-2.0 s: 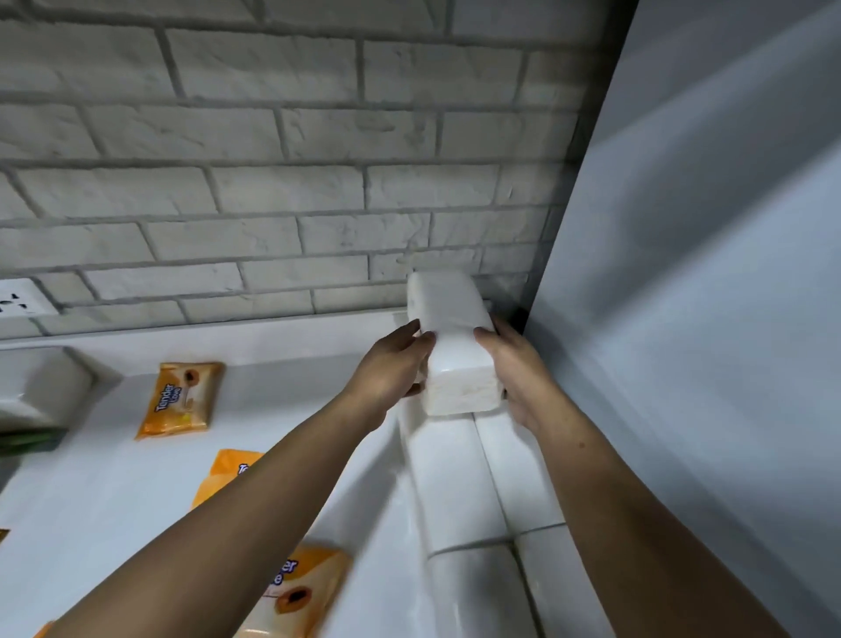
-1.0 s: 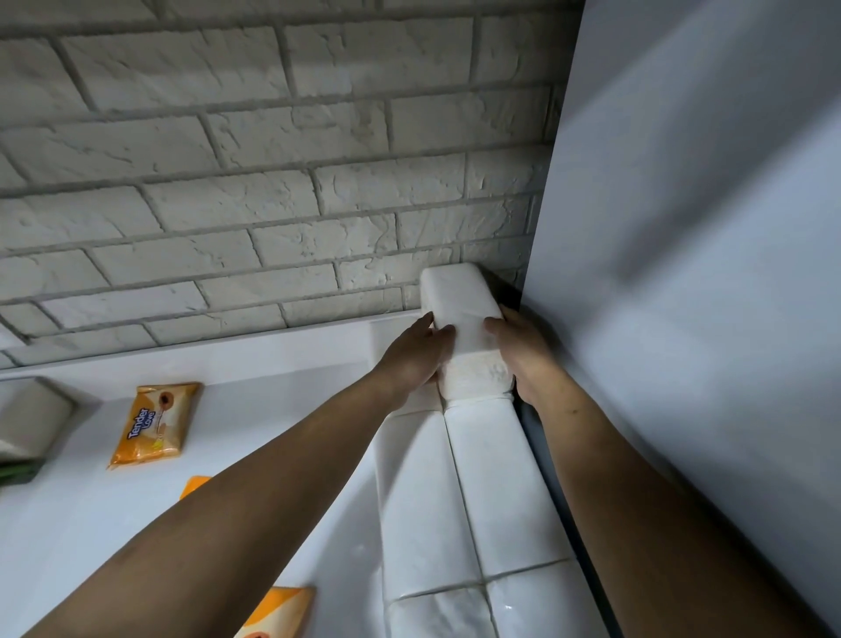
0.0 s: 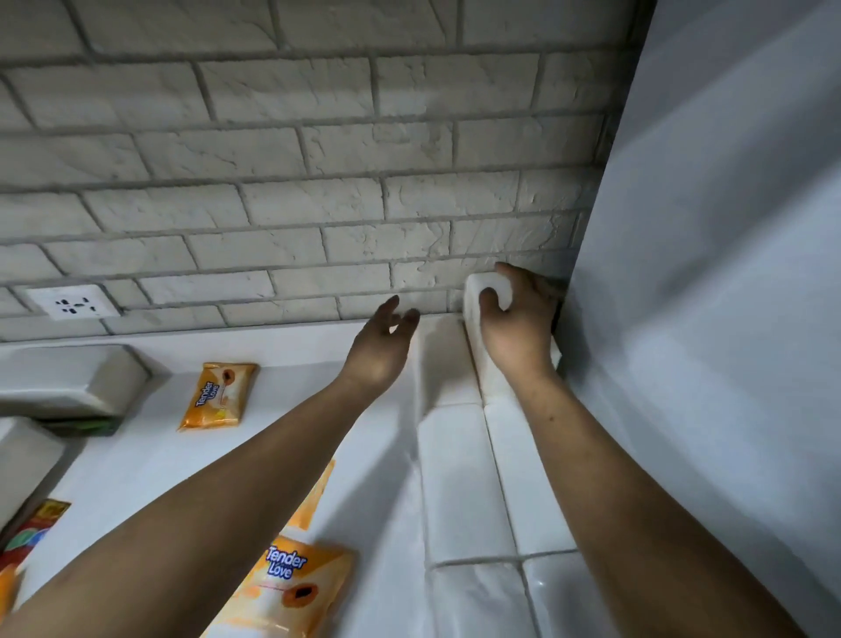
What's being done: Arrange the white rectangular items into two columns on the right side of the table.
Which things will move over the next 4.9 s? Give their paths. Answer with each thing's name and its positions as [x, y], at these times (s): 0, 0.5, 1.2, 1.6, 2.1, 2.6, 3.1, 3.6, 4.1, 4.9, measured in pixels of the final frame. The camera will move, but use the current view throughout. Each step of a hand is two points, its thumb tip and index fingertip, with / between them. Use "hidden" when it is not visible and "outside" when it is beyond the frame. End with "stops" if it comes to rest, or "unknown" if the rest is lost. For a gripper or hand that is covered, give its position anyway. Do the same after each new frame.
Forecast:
white wrapped tissue pack: [489, 329] [505, 333] stops
white wrapped tissue pack: [20, 463] [20, 463] [20, 463] outside outside [16, 436] [169, 376] [367, 357] [433, 345] [449, 335]
left hand: [420, 307]/[399, 296] [168, 324]/[160, 303] outside outside outside outside [101, 374]/[91, 341] [349, 353]/[316, 318] [434, 336]/[402, 315] [447, 326]/[441, 318]
right hand: [487, 292]/[494, 271] [251, 324]/[258, 299] outside/[16, 400] outside/[3, 446] outside/[8, 464] outside/[15, 408] [156, 363]/[162, 355] [369, 334]/[371, 328] [545, 307]/[536, 306] [531, 338]/[537, 318]

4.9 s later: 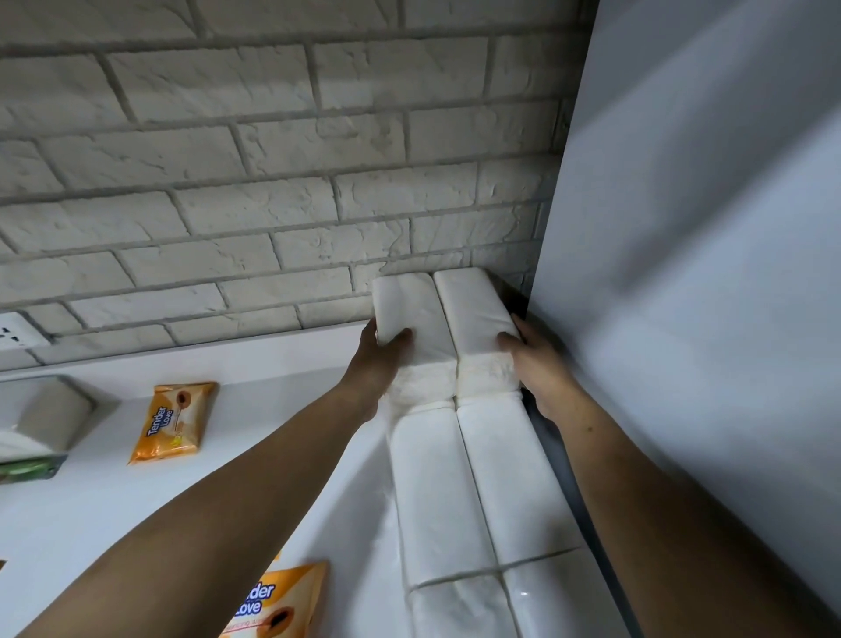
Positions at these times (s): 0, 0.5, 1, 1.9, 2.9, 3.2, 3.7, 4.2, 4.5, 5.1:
white wrapped tissue pack: [478, 330] [477, 331] [479, 327] [477, 304] stops
white wrapped tissue pack: outside outside outside outside outside outside outside outside outside [194, 426]
left hand: [412, 330]/[405, 322] [411, 333]/[404, 325] [368, 315]/[339, 303] outside outside outside outside outside outside [0, 460]/[2, 453]
right hand: [499, 336]/[504, 314] [499, 337]/[498, 312] [498, 304]/[509, 289] [99, 354]/[134, 316] outside outside outside outside outside/[28, 351] [213, 417]/[235, 413]

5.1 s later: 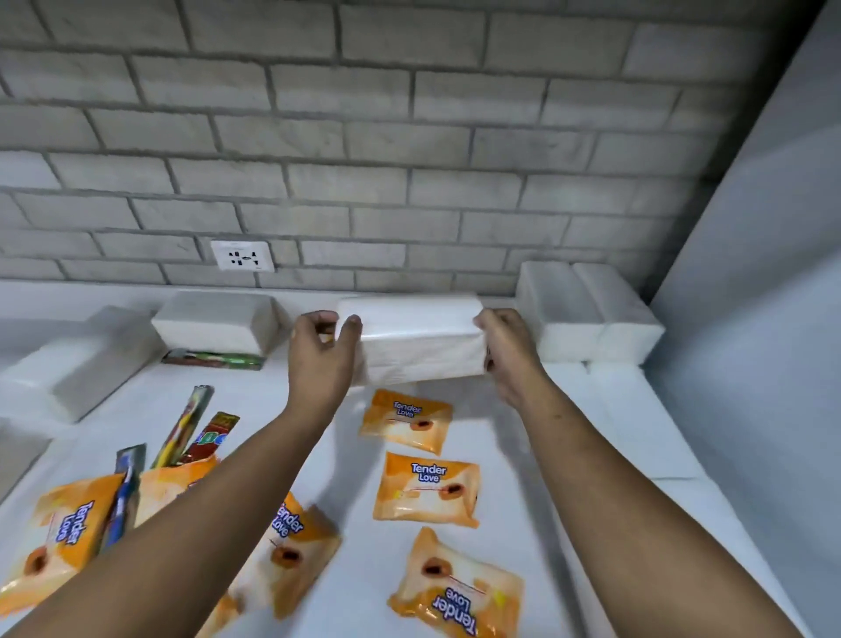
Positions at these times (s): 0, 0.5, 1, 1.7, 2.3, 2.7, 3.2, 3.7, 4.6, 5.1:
white wrapped tissue pack: [413, 338] [520, 385] [581, 408] [653, 400] [648, 401] [642, 401] [638, 399] [642, 398] [654, 385] [654, 385]
left hand: [353, 316]/[339, 316] [495, 358]/[473, 332] [595, 379]/[557, 365] [693, 393]/[670, 384] [682, 395]/[674, 392] [683, 395]/[647, 378] [683, 393]/[647, 380] [686, 385]/[623, 366] [466, 343]/[440, 310] [184, 352]/[160, 324]
right hand: [477, 318]/[478, 322] [585, 375]/[576, 377] [644, 428]/[626, 396] [717, 396]/[692, 406] [715, 397]/[691, 404] [713, 394]/[687, 396] [714, 393]/[687, 397] [740, 379]/[712, 375] [543, 327]/[539, 303] [265, 327]/[270, 305]

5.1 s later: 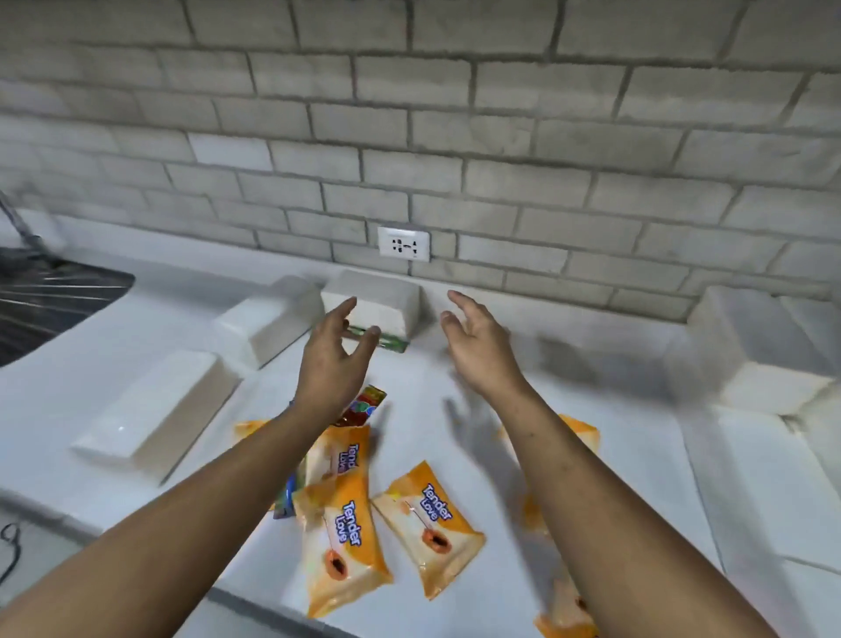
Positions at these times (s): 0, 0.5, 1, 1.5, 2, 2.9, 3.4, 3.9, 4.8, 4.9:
white wrapped tissue pack: [158, 413] [158, 413] [158, 413] [148, 410] [147, 386] [337, 284] [546, 352] [728, 451] [822, 464] [820, 466]
left hand: [372, 327]/[352, 299] [176, 342]/[154, 321] [105, 400]/[73, 392] [105, 424]/[82, 423] [91, 398]/[78, 393] [282, 307]/[282, 299] [506, 364]/[496, 367] [744, 440]/[687, 412] outside/[736, 408] outside/[742, 419]
right hand: [444, 316]/[446, 295] [259, 344]/[269, 323] [193, 369]/[211, 346] [191, 369]/[205, 351] [179, 356]/[211, 331] [360, 278]/[379, 265] [565, 348]/[586, 321] [781, 437]/[745, 427] outside outside

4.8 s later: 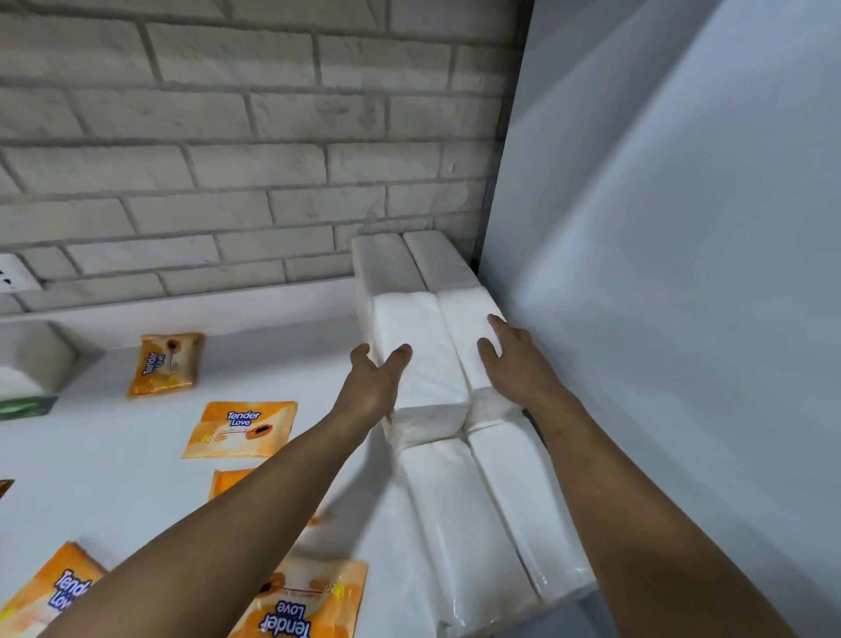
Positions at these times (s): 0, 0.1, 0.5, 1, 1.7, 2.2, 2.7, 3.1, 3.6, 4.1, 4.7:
white wrapped tissue pack: [32, 359] [32, 359] [32, 359] [32, 359] [32, 359] [32, 359] [32, 359] [32, 359] [1, 368] [19, 369] [18, 367]
left hand: [408, 342]/[367, 342] [409, 341]/[375, 349] [405, 343]/[383, 353] [404, 340]/[386, 353] [362, 343]/[343, 346] [181, 397]/[168, 390] outside outside outside outside outside
right hand: [483, 339]/[494, 316] [484, 338]/[493, 315] [485, 340]/[494, 318] [484, 338]/[492, 316] [470, 329]/[471, 308] [314, 352]/[312, 327] [48, 369]/[57, 342] outside outside/[14, 323] outside/[34, 333] outside

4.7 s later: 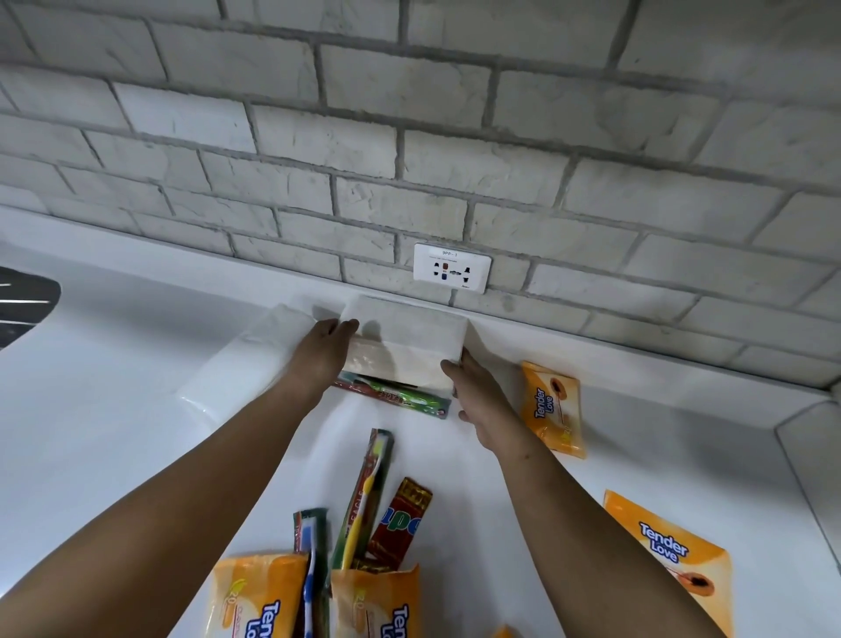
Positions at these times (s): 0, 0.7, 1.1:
white wrapped tissue pack: [403, 343] [424, 331] [456, 342]
left hand: [350, 324]/[354, 332] [355, 332]/[352, 334] [371, 356]/[379, 361]
right hand: [447, 365]/[443, 351] [472, 339]/[499, 338] [526, 355]/[553, 351]

